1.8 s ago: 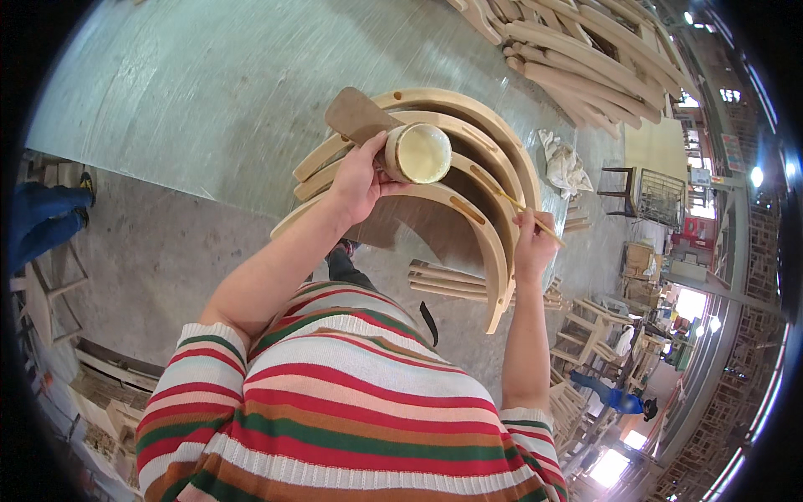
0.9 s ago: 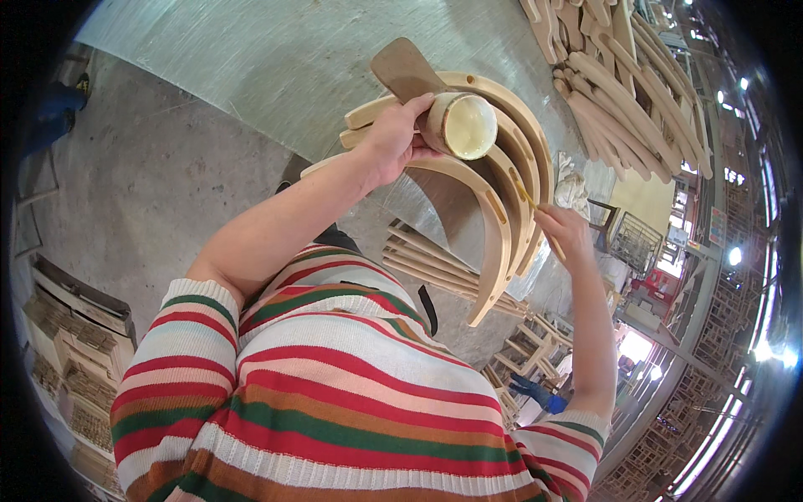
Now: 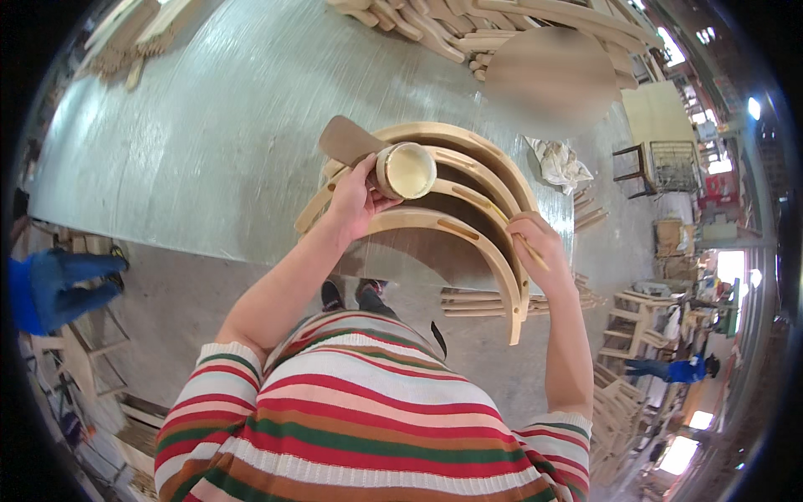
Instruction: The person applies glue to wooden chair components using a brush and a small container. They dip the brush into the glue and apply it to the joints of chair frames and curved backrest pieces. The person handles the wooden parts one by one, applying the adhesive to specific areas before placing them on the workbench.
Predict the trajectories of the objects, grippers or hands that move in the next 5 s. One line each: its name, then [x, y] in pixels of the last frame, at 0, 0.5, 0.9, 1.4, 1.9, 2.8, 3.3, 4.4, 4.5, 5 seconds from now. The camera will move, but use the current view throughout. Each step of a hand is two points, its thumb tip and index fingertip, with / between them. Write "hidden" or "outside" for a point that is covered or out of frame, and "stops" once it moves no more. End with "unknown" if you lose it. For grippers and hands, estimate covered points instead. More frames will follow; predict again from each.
small glue cup with brown flap: [406, 172] [425, 165] [428, 155] [404, 144] [378, 140] [387, 150] [395, 158] [433, 154] [429, 153] [374, 145]
thin wooden glue brush: [531, 247] [507, 179] [499, 174] [501, 176] [504, 180] [487, 174] [478, 176] [487, 179] stops
left hand: [372, 156]/[391, 161] [396, 149]/[412, 152] [400, 141]/[417, 144] [378, 131]/[392, 136] [349, 133]/[367, 135] [354, 141]/[374, 141] [362, 147]/[382, 148] [403, 140]/[420, 143] [399, 140]/[415, 142] [344, 139]/[362, 140]
right hand: [516, 230]/[517, 224] [507, 172]/[500, 177] [512, 175]/[509, 179] [513, 174]/[510, 178] [499, 173]/[497, 177] [482, 171]/[484, 173] [472, 173]/[477, 173] [500, 177]/[492, 187] [505, 175]/[496, 186] [506, 174]/[500, 183]

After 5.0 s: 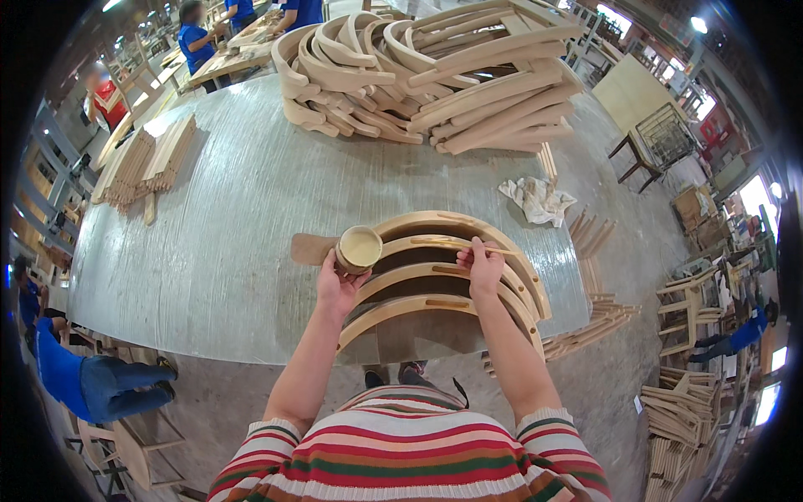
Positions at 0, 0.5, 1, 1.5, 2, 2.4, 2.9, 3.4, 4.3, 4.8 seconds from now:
small glue cup with brown flap: [359, 248] [359, 249] [355, 254] [372, 249] [422, 234] [425, 221] [443, 214] [415, 214] [373, 230] [361, 237]
thin wooden glue brush: [467, 246] [467, 242] [470, 243] [468, 240] [488, 225] [492, 228] [500, 224] [498, 222] [477, 218] [482, 210]
left hand: [332, 251]/[348, 247] [332, 252]/[350, 247] [330, 256]/[348, 251] [343, 248]/[359, 244] [392, 228]/[408, 228] [397, 217]/[412, 217] [416, 207]/[433, 209] [387, 211]/[401, 211] [344, 233]/[361, 230] [333, 239]/[351, 235]
right hand: [479, 237]/[477, 247] [472, 235]/[473, 244] [461, 243]/[466, 241] [465, 238]/[473, 237] [484, 220]/[483, 227] [503, 228]/[502, 226] [511, 219]/[506, 230] [508, 219]/[504, 225] [480, 214]/[478, 222] [480, 205]/[480, 212]

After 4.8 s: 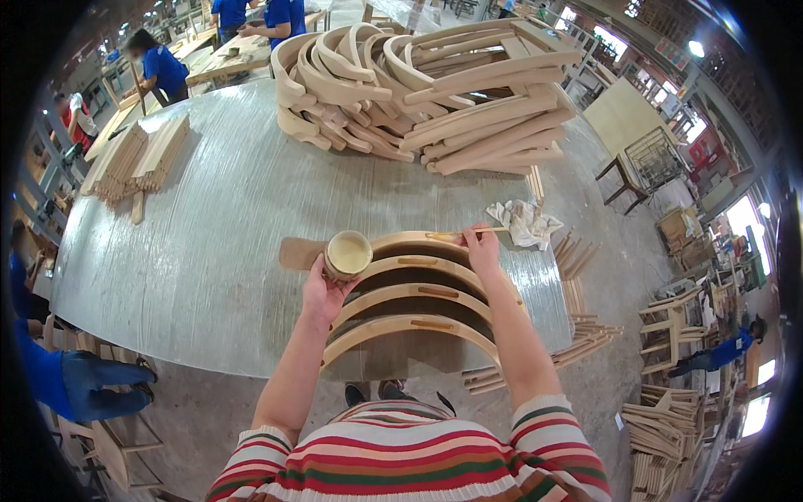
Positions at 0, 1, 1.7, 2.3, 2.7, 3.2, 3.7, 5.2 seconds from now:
small glue cup with brown flap: [348, 255] [327, 271] [347, 271] [530, 264] [540, 259] stops
thin wooden glue brush: [468, 232] [440, 221] [480, 235] [566, 308] [549, 292] [553, 298] stops
curved wooden backrest piece: [422, 323] [422, 323] [422, 323] [422, 323] [422, 323] [422, 323] [404, 322] [214, 135]
curved wooden backrest piece: [424, 290] [424, 290] [424, 290] [424, 290] [424, 290] [424, 290] [406, 293] [200, 135]
curved wooden backrest piece: [420, 261] [420, 261] [420, 261] [420, 261] [420, 261] [420, 261] [402, 266] [187, 137]
curved wooden backrest piece: [424, 237] [424, 237] [424, 237] [424, 237] [424, 237] [424, 237] [400, 247] [177, 139]
left hand: [320, 255]/[337, 251] [303, 270]/[323, 265] [319, 268]/[339, 264] [518, 245]/[518, 254] [516, 236]/[509, 243] [342, 272]/[339, 234] [338, 306]/[325, 275] [178, 231]/[163, 225]
right hand: [466, 227]/[466, 234] [438, 225]/[441, 224] [480, 239]/[481, 236] [570, 325]/[566, 318] [556, 314]/[552, 306] [508, 350]/[493, 354] [411, 327]/[400, 323] [204, 253]/[201, 239]

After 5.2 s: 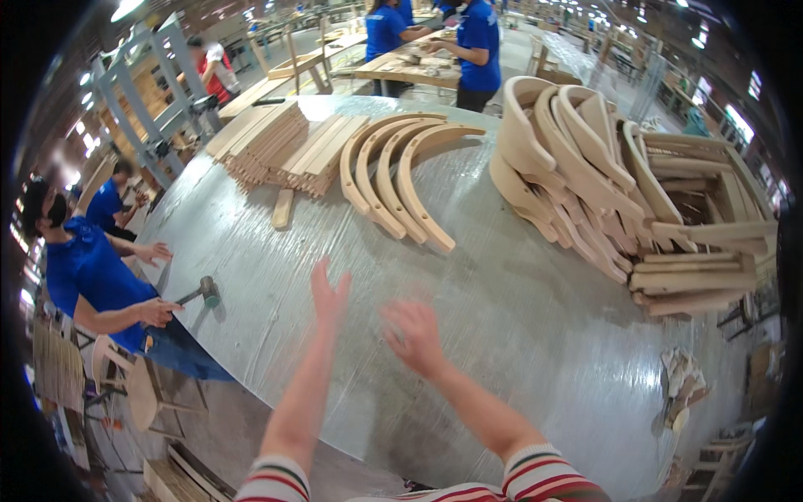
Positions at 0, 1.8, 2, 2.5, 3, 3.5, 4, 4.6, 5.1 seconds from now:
H-shaped wooden chair leg frame: hidden outside hidden outside [558, 441] stops
U-shaped wooden chair leg frame: hidden hidden hidden hidden hidden hidden [777, 236] hidden [619, 389]
left hand: [349, 275]/[328, 257] outside outside outside [463, 474]/[456, 460] [700, 267]/[710, 244] [716, 200]/[713, 186] [700, 161]/[682, 134] [428, 458]/[423, 455]
right hand: [390, 330]/[391, 312] outside unknown

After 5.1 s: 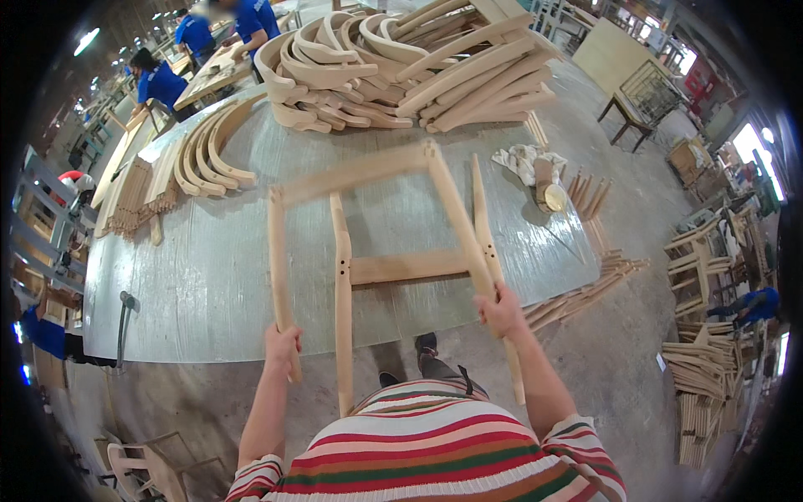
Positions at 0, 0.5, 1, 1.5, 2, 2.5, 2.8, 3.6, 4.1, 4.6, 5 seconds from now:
small glue cup with brown flap: [552, 197] [552, 197] [552, 197] [552, 197] [539, 208] [431, 244] [350, 293] [307, 261] [306, 237] [347, 294] [351, 303]
thin wooden glue brush: [572, 232] [572, 232] [572, 232] [569, 237] [594, 223] [499, 208] [369, 250] [350, 214] [349, 195] [309, 184] [304, 194]
U-shaped wooden chair leg frame: [355, 173] [399, 208] [399, 197] [391, 202] stops
left hand: [296, 329]/[292, 329] [321, 308]/[305, 289] [458, 225]/[468, 219] [507, 190]/[504, 188] [523, 197]/[521, 200] [404, 237]/[425, 236] [325, 288]/[341, 279] [292, 269]/[304, 258] [293, 247]/[305, 235] [328, 296]/[342, 285] [333, 306]/[349, 296]
right hand: [477, 294]/[480, 294] [506, 334]/[516, 329] [525, 294]/[530, 293] [571, 234]/[559, 230] [594, 222]/[591, 221] [488, 210]/[487, 210] [365, 253]/[372, 253] [352, 205]/[356, 210] [349, 185]/[353, 194] [304, 190]/[312, 187] [300, 199]/[305, 195]

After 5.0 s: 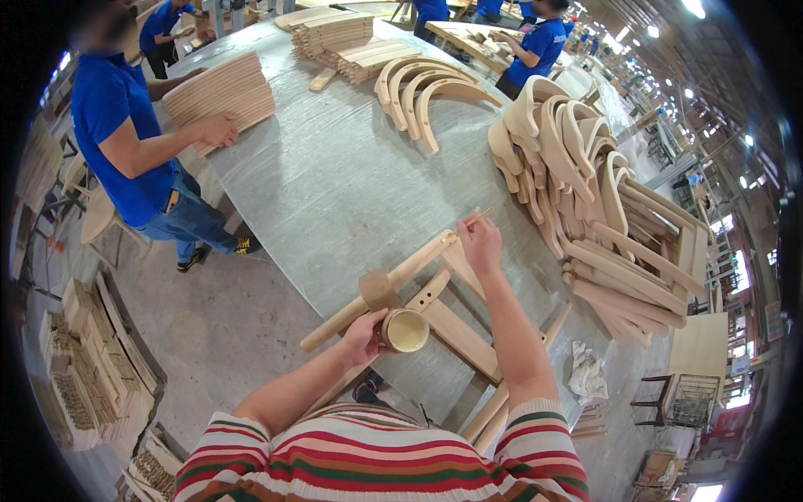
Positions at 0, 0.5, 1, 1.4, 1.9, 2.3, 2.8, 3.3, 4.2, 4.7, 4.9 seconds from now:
small glue cup with brown flap: [404, 330] [400, 337] [398, 343] [394, 335] [376, 290] [386, 298] [415, 303] [414, 303] [386, 353] stops
thin wooden glue brush: [469, 225] [474, 222] [475, 220] [465, 220] [462, 288] [456, 315] [469, 319] [472, 312] [450, 292] [458, 284] [454, 285]
left hand: [384, 310]/[401, 317] [381, 318]/[396, 324] [380, 322]/[394, 328] [374, 313]/[390, 319] [351, 270]/[361, 272] [362, 277]/[376, 277] [392, 284]/[408, 287] [392, 286]/[406, 288] [367, 332]/[379, 334] stops
right hand: [461, 221]/[466, 224] [463, 219]/[468, 220] [463, 219]/[469, 221] [452, 224]/[460, 225] [451, 282]/[452, 285] [463, 310]/[461, 312] [479, 314]/[475, 323] [482, 304]/[479, 310] [440, 290]/[447, 293] [447, 283]/[453, 286] [444, 284]/[450, 288]

